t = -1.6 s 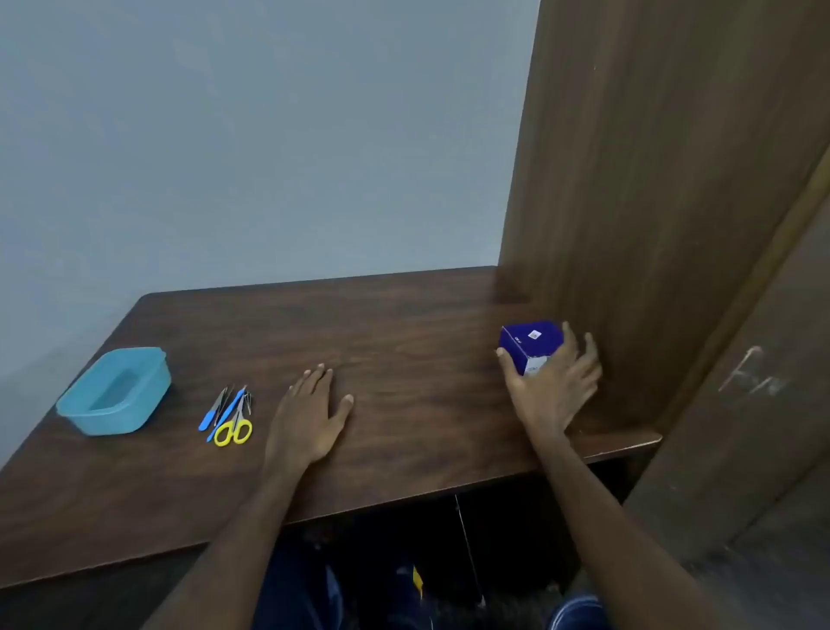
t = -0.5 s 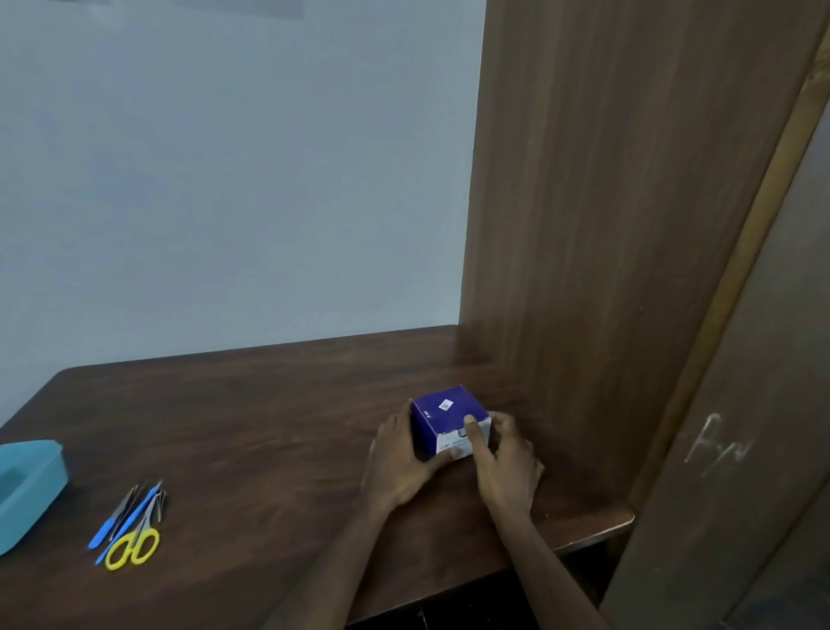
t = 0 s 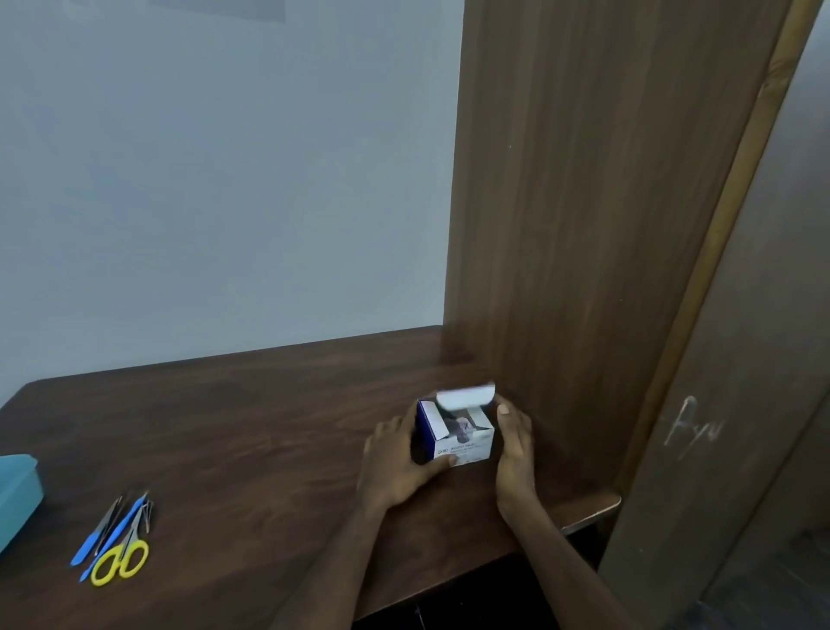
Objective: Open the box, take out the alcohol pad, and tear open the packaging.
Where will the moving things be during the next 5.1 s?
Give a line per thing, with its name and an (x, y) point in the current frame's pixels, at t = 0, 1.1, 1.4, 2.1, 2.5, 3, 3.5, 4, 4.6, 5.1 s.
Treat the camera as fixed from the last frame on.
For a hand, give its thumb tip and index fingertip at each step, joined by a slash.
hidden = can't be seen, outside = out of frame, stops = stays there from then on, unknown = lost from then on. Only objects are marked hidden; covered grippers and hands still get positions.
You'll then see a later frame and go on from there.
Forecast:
purple and white cardboard box: (455, 431) (464, 442) (466, 442) (467, 442) (468, 443) (469, 438) (469, 439) (468, 438) (467, 437) (462, 423)
small white printed pad packet: hidden hidden (476, 441) (529, 418) (534, 423) (529, 420) (516, 411) stops
left hand: (458, 455)/(423, 399) (470, 476)/(430, 394) (471, 476)/(431, 395) (472, 475)/(439, 402) (474, 479)/(439, 401) (472, 477)/(422, 392) (473, 474)/(419, 393) (473, 475)/(422, 395) (472, 470)/(422, 393) (458, 445)/(439, 391)
right hand: (501, 408)/(486, 399) (469, 454)/(459, 444) (468, 444)/(470, 441) (533, 421)/(532, 414) (537, 417)/(530, 410) (526, 413)/(526, 408) (487, 435)/(508, 396) (484, 436)/(509, 391) (516, 416)/(520, 391) (522, 412)/(522, 395)

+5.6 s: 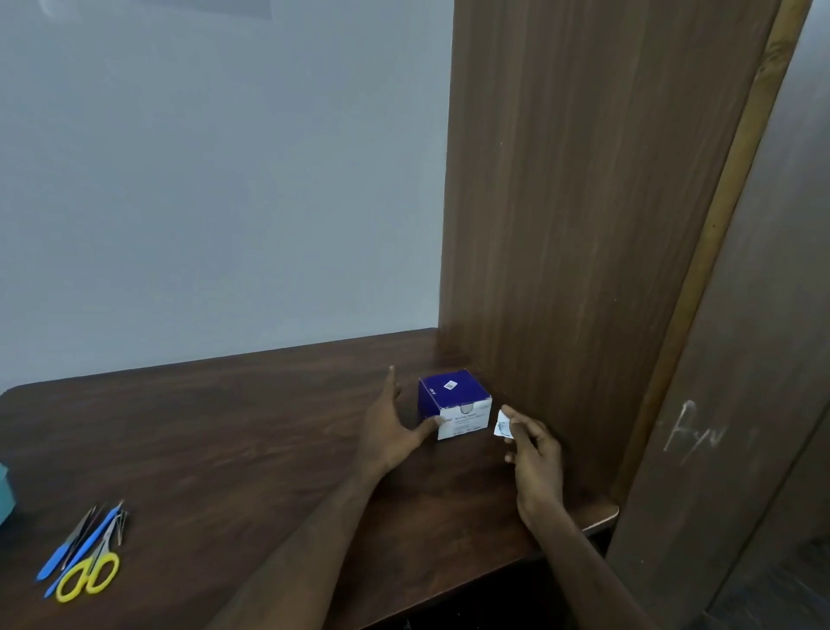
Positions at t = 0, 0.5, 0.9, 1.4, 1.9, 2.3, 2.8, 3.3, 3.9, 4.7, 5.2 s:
small white printed pad packet: (504, 425) (429, 427) (305, 394) (300, 391) (293, 391) (295, 394) stops
left hand: (443, 418)/(391, 363) (310, 458)/(297, 436) (292, 414)/(277, 428) (301, 399)/(291, 372) (280, 389)/(285, 390) (281, 390)/(284, 389) (282, 391)/(285, 389) stops
right hand: (513, 421)/(507, 406) (431, 434)/(429, 411) (309, 401)/(305, 385) (304, 388)/(308, 387) (300, 393)/(304, 388) (298, 395)/(305, 398) (299, 391)/(302, 394) (296, 392)/(302, 396) (297, 394)/(307, 386) (292, 391)/(308, 393) (292, 391)/(309, 396)

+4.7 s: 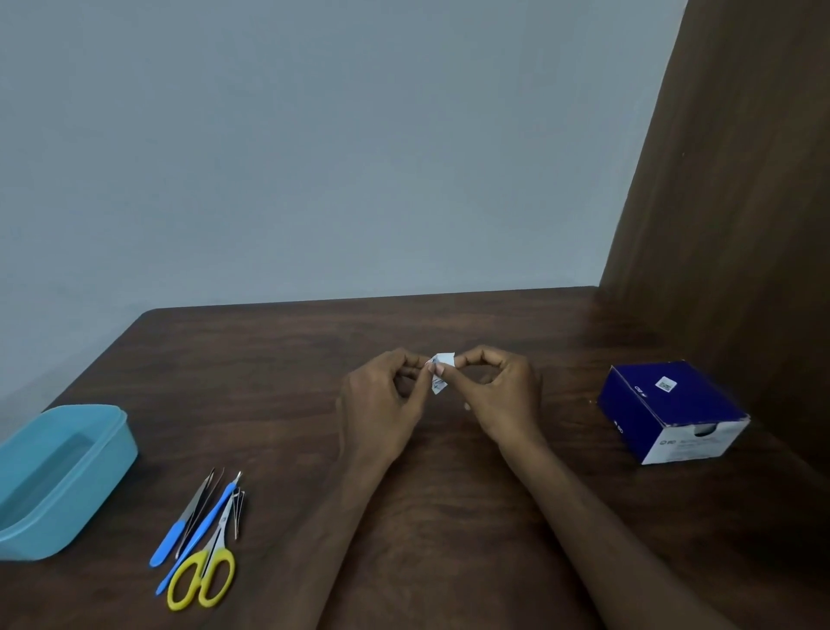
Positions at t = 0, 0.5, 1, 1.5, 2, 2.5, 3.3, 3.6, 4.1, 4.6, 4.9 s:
small white printed pad packet: (441, 372) (441, 372) (435, 367) (445, 374) (450, 379) (438, 372) (517, 415) (520, 413) (515, 379) stops
white alcohol pad: hidden hidden hidden hidden hidden (502, 341) (558, 323) (552, 322) (524, 335) (430, 390) (389, 449)
left hand: (429, 364)/(423, 369) (430, 362)/(425, 365) (417, 355)/(422, 357) (430, 361)/(436, 361) (437, 365)/(435, 370) (420, 359)/(418, 353) (517, 373)/(510, 368) (520, 402)/(518, 402) (504, 365)/(505, 359) (341, 429)/(334, 438) (178, 513)/(173, 501)
right hand: (435, 364)/(455, 369) (435, 363)/(455, 372) (458, 367)/(450, 366) (454, 378)/(464, 379) (461, 384)/(455, 378) (502, 345)/(508, 345) (560, 324)/(572, 321) (555, 323)/(564, 323) (523, 331)/(540, 325) (430, 388)/(437, 382) (383, 459)/(398, 444)

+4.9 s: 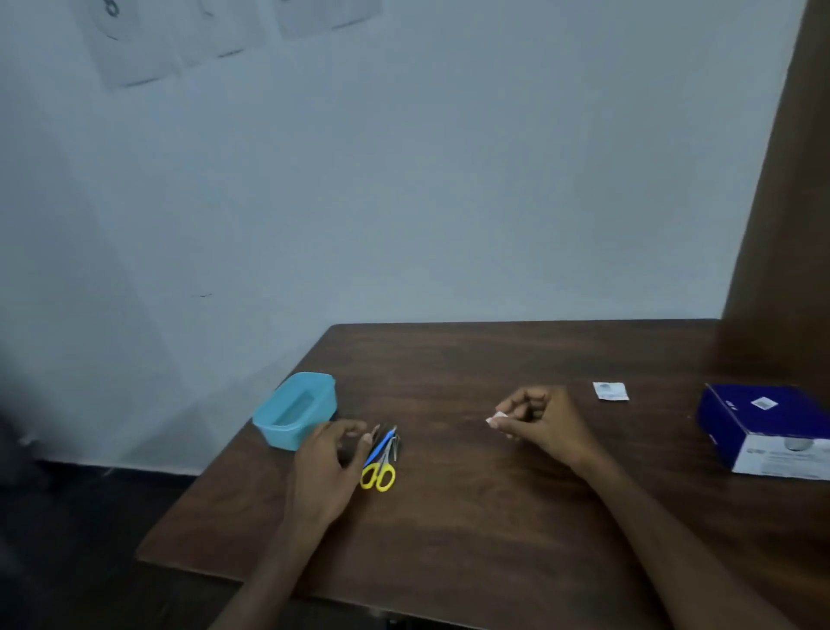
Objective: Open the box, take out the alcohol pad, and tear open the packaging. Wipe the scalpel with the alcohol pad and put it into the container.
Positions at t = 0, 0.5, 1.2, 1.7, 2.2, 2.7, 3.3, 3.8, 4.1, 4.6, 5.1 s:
white alcohol pad: (497, 420) (508, 411) (483, 447) (488, 444) (504, 426) (508, 371) (509, 376) (518, 368) (515, 376) (505, 390) (514, 384)
blue-handled scalpel: (371, 439) (363, 444) (358, 443) (353, 423) (465, 390) (505, 372) (512, 375) (512, 377) (510, 375) (506, 372) (517, 373)
left hand: (367, 435)/(364, 429) (352, 451)/(351, 438) (353, 453)/(352, 450) (343, 436)/(346, 435) (456, 405)/(456, 403) (494, 388)/(495, 388) (500, 389)/(501, 388) (499, 390)/(500, 388) (498, 388)/(498, 388) (500, 384)/(501, 380) (508, 387)/(507, 386)
right hand: (492, 425)/(503, 418) (505, 415)/(514, 406) (482, 447)/(487, 443) (488, 442)/(492, 439) (502, 431)/(504, 425) (511, 371)/(514, 373) (512, 370)/(519, 373) (520, 362)/(527, 363) (516, 371)/(522, 371) (506, 384)/(509, 379) (514, 377)/(522, 373)

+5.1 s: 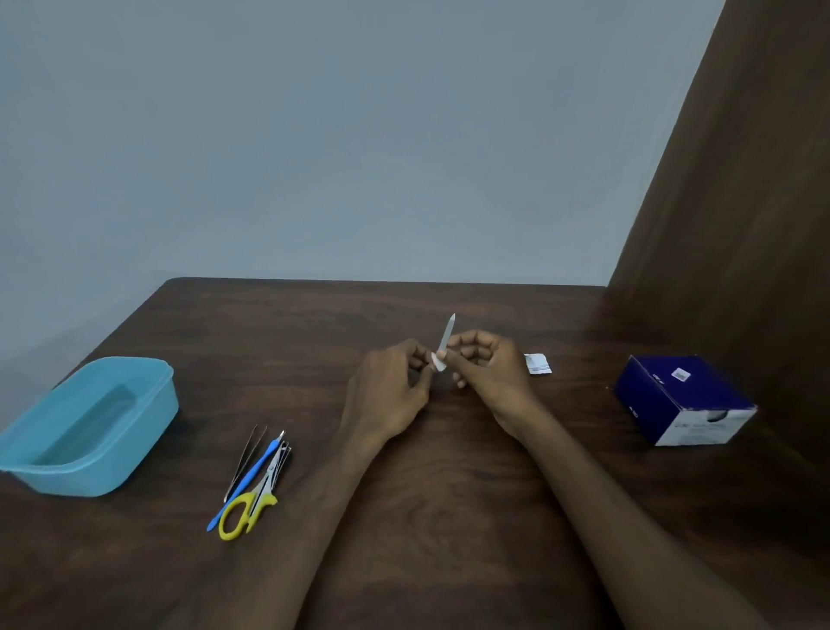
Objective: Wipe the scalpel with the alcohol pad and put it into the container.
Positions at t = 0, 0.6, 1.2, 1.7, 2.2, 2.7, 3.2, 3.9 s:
white alcohol pad: (438, 361) (440, 365) (447, 360) (448, 359) (448, 361) (448, 360) (452, 352) (454, 340)
right hand: (438, 352)/(448, 348) (440, 355)/(447, 351) (447, 346)/(456, 344) (447, 347)/(458, 347) (448, 347)/(458, 347) (447, 348)/(458, 348) (452, 342)/(466, 330) (463, 338)/(461, 338)

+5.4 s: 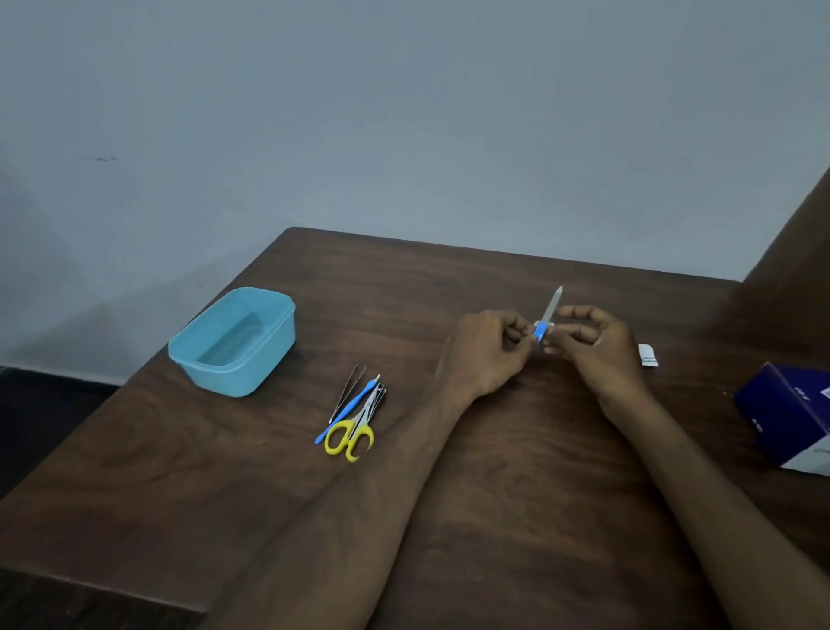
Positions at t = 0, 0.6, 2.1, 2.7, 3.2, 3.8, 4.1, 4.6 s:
white alcohol pad: (543, 329) (531, 327) (543, 313) (534, 317) (534, 314) (575, 297) (538, 308) (607, 289)
blue-handled scalpel: (545, 321) (526, 315) (536, 320) (533, 317) (536, 315) (546, 325) (537, 313) (534, 301)
left hand: (531, 336)/(529, 336) (522, 333)/(518, 333) (521, 337)/(523, 340) (523, 329)/(524, 334) (524, 328)/(523, 332) (526, 331)/(532, 336) (522, 316)/(513, 335) (515, 310)/(521, 330)
right hand: (548, 330)/(556, 316) (528, 327)/(545, 310) (551, 317)/(551, 305) (550, 318)/(553, 297) (531, 319)/(538, 310) (564, 301)/(576, 291) (529, 316)/(536, 304) (585, 293)/(598, 288)

